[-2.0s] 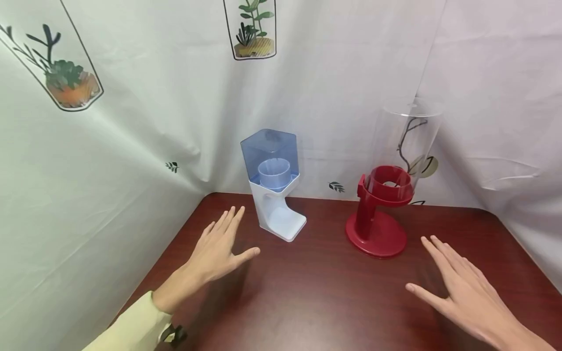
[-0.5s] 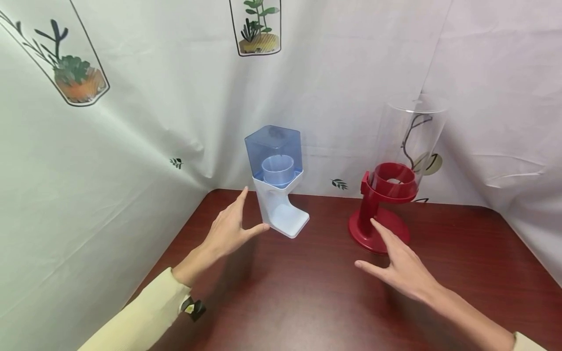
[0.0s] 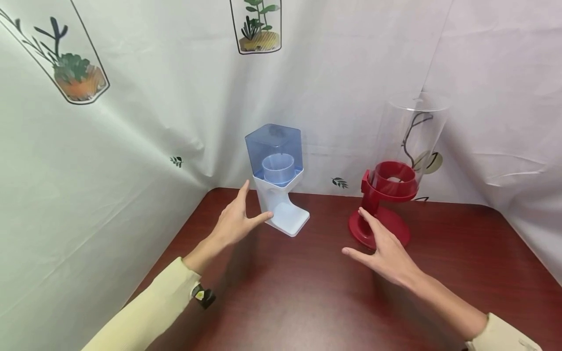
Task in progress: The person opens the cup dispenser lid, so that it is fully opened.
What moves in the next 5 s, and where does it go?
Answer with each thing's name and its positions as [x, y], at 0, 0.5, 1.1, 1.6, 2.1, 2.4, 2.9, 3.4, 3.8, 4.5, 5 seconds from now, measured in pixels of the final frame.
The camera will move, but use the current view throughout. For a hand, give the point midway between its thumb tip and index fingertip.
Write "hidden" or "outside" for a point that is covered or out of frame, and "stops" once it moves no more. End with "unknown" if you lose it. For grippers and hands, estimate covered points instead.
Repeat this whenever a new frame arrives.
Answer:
translucent blue dispenser lid: [274, 154] [274, 154] [274, 154] [274, 154] [274, 154] [274, 154] [276, 155] [283, 159] [288, 163] [300, 172] [308, 180]
white cup dispenser base: [280, 202] [280, 202] [280, 202] [280, 202] [280, 201] [280, 201] [282, 202] [288, 208] [292, 214] [302, 226] [309, 234]
left hand: [254, 196] [256, 188] [259, 181] [261, 177] [265, 176] [266, 176] [267, 179] [272, 183] [277, 188] [285, 199] [291, 207]
right hand: [350, 232] [337, 226] [325, 214] [318, 203] [309, 192] [303, 182] [298, 174] [301, 172] [298, 170] [306, 174] [312, 178]

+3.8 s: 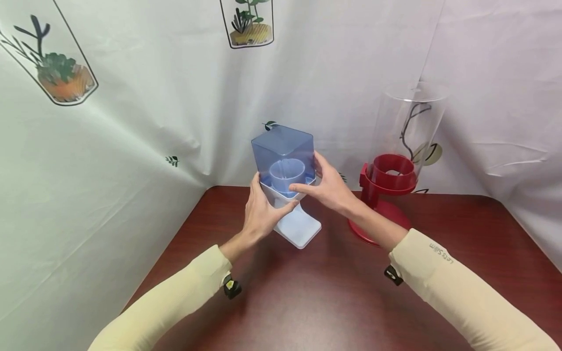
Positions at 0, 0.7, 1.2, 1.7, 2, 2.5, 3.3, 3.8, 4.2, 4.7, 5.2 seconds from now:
translucent blue dispenser lid: [284, 160] [295, 169] [304, 176] [312, 183] [317, 186] [325, 189] [329, 191] stops
white cup dispenser base: [289, 212] [299, 223] [306, 231] [314, 239] [318, 244] [324, 245] [328, 247] stops
left hand: [273, 185] [281, 196] [287, 204] [294, 212] [299, 217] [303, 218] [307, 215] [312, 216] [312, 218] [314, 219] [317, 220]
right hand: [294, 166] [302, 170] [308, 174] [314, 180] [318, 184] [330, 189] [336, 192] [334, 188] [335, 189] [337, 190] [340, 191]

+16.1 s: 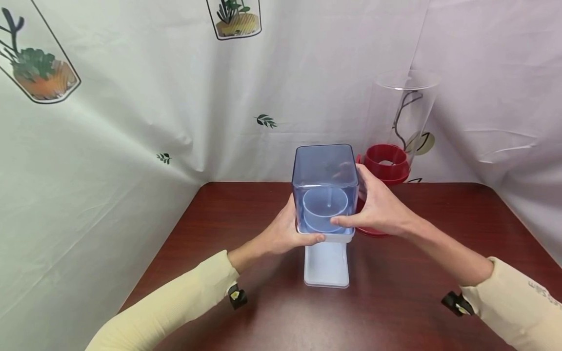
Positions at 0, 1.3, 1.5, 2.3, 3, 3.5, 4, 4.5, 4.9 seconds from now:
translucent blue dispenser lid: [325, 187] [321, 184] [320, 185] [327, 185] [331, 182] [332, 183] [334, 182] [338, 179] [350, 178]
right hand: [334, 196] [331, 193] [332, 192] [334, 191] [337, 188] [339, 189] [342, 189] [344, 186] [352, 185]

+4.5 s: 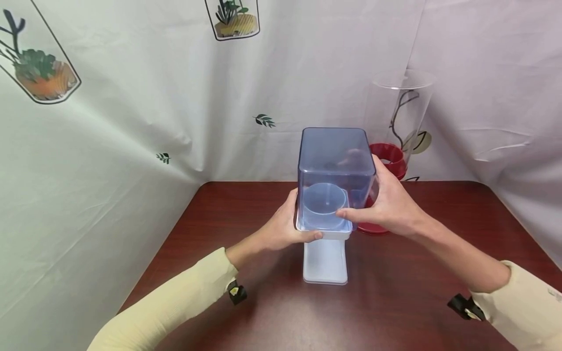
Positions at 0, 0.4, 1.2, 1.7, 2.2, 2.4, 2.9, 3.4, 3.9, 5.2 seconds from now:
translucent blue dispenser lid: [335, 177] [347, 176] [359, 178] [367, 180] [367, 187] [365, 192] [352, 203] [338, 206] [331, 208] [314, 220]
white cup dispenser base: [325, 241] [323, 240] [313, 237] [306, 235] [301, 233] [299, 232] [292, 230] [282, 227] [276, 223] [270, 219]
left hand: [312, 212] [311, 211] [299, 209] [292, 208] [286, 207] [283, 206] [277, 204] [268, 201] [261, 199] [253, 194]
right hand: [341, 185] [350, 183] [358, 188] [365, 192] [368, 198] [367, 201] [358, 209] [347, 211] [341, 211] [323, 220]

